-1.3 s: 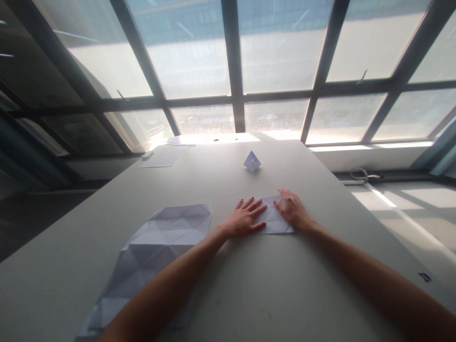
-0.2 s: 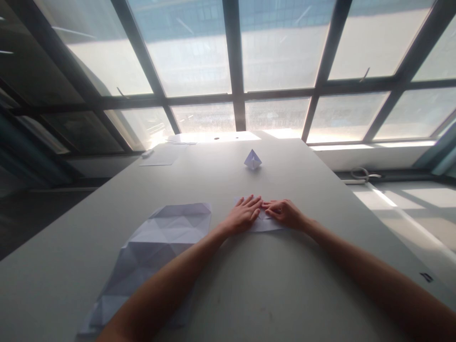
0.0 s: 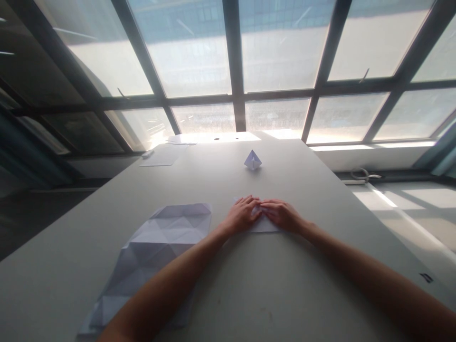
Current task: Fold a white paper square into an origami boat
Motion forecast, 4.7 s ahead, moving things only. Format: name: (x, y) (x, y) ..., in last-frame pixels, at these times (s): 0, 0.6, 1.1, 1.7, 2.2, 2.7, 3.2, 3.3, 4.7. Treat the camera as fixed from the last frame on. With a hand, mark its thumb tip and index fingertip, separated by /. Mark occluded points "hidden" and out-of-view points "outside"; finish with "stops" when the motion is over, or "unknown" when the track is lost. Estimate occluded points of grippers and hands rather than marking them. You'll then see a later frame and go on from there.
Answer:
left hand: (262, 211)/(263, 203) (265, 218)/(266, 201) (264, 218)/(272, 207) (265, 220)/(271, 208) (265, 219)/(273, 206) (261, 214)/(265, 201) (264, 218)/(269, 206) (264, 217)/(265, 202) (265, 219)/(265, 201)
right hand: (266, 213)/(259, 207) (266, 210)/(265, 197) (276, 203)/(273, 193) (267, 208)/(265, 196) (272, 206)/(269, 195) (275, 205)/(272, 194) (269, 209)/(268, 196) (269, 209)/(268, 196) (275, 205)/(272, 194)

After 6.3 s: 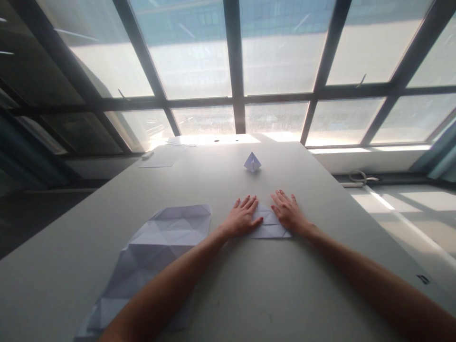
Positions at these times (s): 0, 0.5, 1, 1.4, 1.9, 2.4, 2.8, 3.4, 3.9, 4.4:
left hand: (263, 219)/(260, 200) (266, 225)/(271, 209) (265, 222)/(271, 209) (265, 219)/(266, 202) (260, 214)/(257, 199) (258, 213)/(259, 201) (251, 205)/(247, 194) (255, 209)/(262, 198) (262, 218)/(270, 212) (260, 211)/(265, 213)
right hand: (273, 206)/(271, 195) (269, 210)/(267, 196) (273, 207)/(267, 194) (266, 216)/(261, 198) (265, 217)/(258, 205) (265, 216)/(258, 204) (267, 216)/(260, 205) (269, 212)/(262, 202) stops

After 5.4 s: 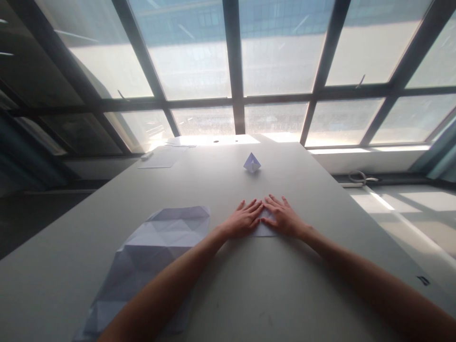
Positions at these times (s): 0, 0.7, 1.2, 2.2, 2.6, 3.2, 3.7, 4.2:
white folded paper sheet: (263, 220) (262, 220) (262, 217) (254, 223) (255, 224) (262, 210) stops
left hand: (261, 221)/(266, 205) (261, 226)/(265, 206) (266, 235)/(268, 206) (252, 211)/(258, 202) (254, 215)/(261, 203) (261, 225)/(266, 207) stops
right hand: (263, 219)/(261, 202) (262, 219)/(262, 203) (265, 212)/(263, 199) (263, 223)/(253, 214) (266, 222)/(254, 212) (267, 216)/(262, 201) stops

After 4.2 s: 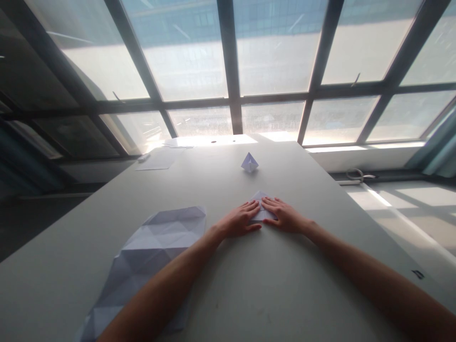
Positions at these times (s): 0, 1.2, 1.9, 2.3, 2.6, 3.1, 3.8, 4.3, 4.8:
left hand: (261, 227)/(265, 206) (260, 222)/(264, 206) (260, 220)/(267, 212) (258, 216)/(263, 214) (260, 222)/(266, 204) (261, 233)/(268, 209) (260, 219)/(265, 214) (251, 210)/(260, 205) (261, 223)/(262, 203)

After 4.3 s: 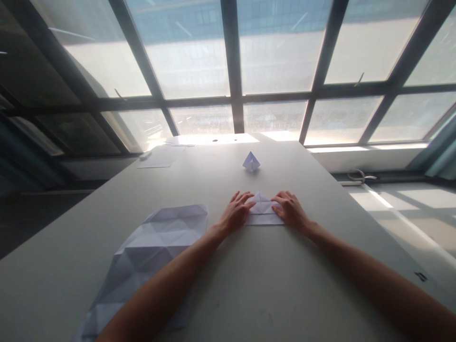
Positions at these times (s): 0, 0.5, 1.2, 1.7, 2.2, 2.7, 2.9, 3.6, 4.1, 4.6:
left hand: (251, 209)/(261, 204) (262, 223)/(263, 202) (253, 210)/(250, 197) (260, 218)/(265, 206) (257, 215)/(253, 199) (248, 208)/(242, 197) (251, 208)/(247, 198) (251, 209)/(253, 196) (250, 205)/(248, 186) (250, 201)/(252, 202)
right hand: (273, 206)/(270, 203) (263, 213)/(262, 199) (269, 208)/(270, 195) (270, 208)/(266, 196) (265, 213)/(268, 199) (270, 208)/(272, 196) (269, 208)/(270, 197) (268, 208)/(267, 196) (272, 202)/(271, 193) (274, 198)/(272, 201)

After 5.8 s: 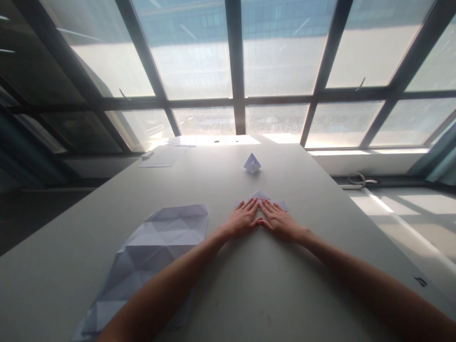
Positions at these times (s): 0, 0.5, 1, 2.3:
left hand: (263, 220)/(262, 202) (252, 209)/(239, 197) (252, 209)/(251, 200) (255, 211)/(249, 202)
right hand: (259, 222)/(259, 203) (267, 213)/(273, 199) (269, 209)/(271, 200) (271, 209)/(271, 198)

